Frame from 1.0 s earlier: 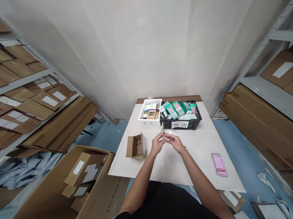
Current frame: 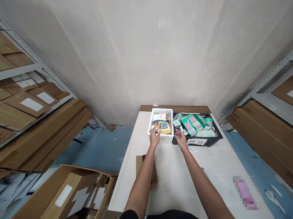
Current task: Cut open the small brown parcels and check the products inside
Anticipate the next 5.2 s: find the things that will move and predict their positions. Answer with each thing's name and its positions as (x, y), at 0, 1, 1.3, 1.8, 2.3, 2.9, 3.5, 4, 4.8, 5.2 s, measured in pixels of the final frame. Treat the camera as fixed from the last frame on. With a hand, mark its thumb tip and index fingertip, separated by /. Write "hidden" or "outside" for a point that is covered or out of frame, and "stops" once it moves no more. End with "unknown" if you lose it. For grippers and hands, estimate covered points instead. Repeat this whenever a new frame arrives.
open brown cardboard box: (146, 169) (146, 169) (146, 169) (149, 165) (157, 174) (198, 182) outside hidden hidden hidden
translucent plastic wrapper: (199, 184) (199, 184) (207, 179) (181, 166) (189, 174) (201, 186) outside hidden hidden hidden
right hand: (175, 134)/(176, 130) (216, 197)/(216, 191) (212, 190)/(208, 189) (185, 176)/(184, 173) unknown

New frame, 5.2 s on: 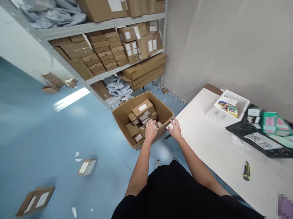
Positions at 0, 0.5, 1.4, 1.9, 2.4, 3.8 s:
small taped brown parcel with white label: hidden hidden (149, 128) (153, 134) (149, 125) (215, 141)
left hand: (156, 128)/(156, 121) (148, 119)/(147, 114) (147, 130)/(145, 128) (152, 136)/(149, 134) (148, 128)/(147, 127) (205, 150)/(209, 142)
right hand: (170, 127)/(169, 120) (159, 112)/(158, 107) (151, 122)/(149, 120) unknown

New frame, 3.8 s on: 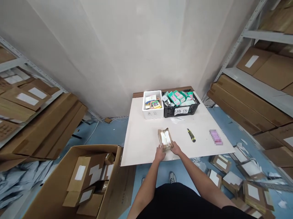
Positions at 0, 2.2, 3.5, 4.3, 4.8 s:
small taped brown parcel with white label: (165, 139) (169, 133) stops
black and yellow utility knife: (191, 135) hidden (175, 139) (187, 133) (180, 134)
left hand: (164, 153)/(163, 143) (167, 143)/(167, 132) (169, 142)/(166, 131) (167, 140)/(170, 134) (172, 138)/(171, 133)

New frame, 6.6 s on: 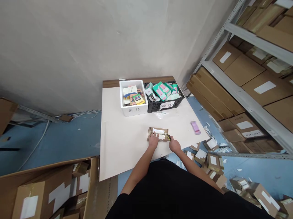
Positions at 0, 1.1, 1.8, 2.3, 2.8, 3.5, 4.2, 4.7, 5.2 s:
small taped brown parcel with white label: (158, 134) (158, 134) (158, 133) (155, 133) (152, 131) (146, 131) (151, 133) stops
black and yellow utility knife: (170, 139) (169, 141) (168, 139) (168, 139) (160, 130) (160, 132) (160, 133) (160, 133) (161, 135)
left hand: (159, 139)/(159, 134) (159, 139)/(158, 134) (159, 139)/(158, 134) (157, 138)/(154, 135) (148, 140)/(148, 134) (151, 139)/(150, 137) (153, 139)/(151, 133) stops
right hand: (171, 141)/(170, 137) (170, 147)/(169, 139) (170, 146)/(169, 137) (168, 143)/(170, 137) (157, 132)/(158, 131) unknown

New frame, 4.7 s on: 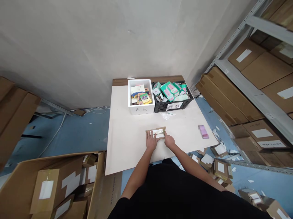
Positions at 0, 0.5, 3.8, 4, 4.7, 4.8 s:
black and yellow utility knife: (165, 134) (166, 137) (165, 135) (164, 137) (155, 128) (153, 127)
left hand: (158, 139)/(156, 133) (158, 140)/(155, 133) (152, 138)/(151, 135) unknown
right hand: (164, 141)/(165, 132) (168, 144)/(166, 136) (163, 134)/(162, 135) (162, 135)/(161, 136) (156, 133)/(155, 126) (155, 132)/(153, 126)

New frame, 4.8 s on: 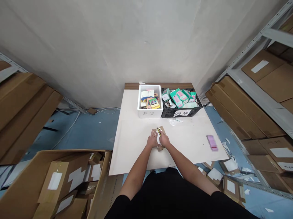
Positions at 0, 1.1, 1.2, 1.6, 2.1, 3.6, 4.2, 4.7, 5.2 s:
black and yellow utility knife: (159, 132) (168, 149) (171, 147) (178, 146) (171, 140) (173, 146) (165, 136) (167, 138) (176, 143)
left hand: (161, 146)/(158, 133) (161, 145)/(158, 133) (162, 143)/(158, 134) (161, 142)/(159, 136) (160, 142)/(161, 136) (161, 142)/(161, 136) (155, 146)/(154, 143) (158, 144)/(158, 138) (164, 145)/(163, 139)
right hand: (161, 137)/(159, 130) (171, 155)/(168, 148) (171, 152)/(170, 146) (177, 148)/(179, 142) (173, 147)/(172, 138) (174, 152)/(175, 146) (164, 136)/(165, 139) (166, 138)/(167, 141) (177, 145)/(177, 140)

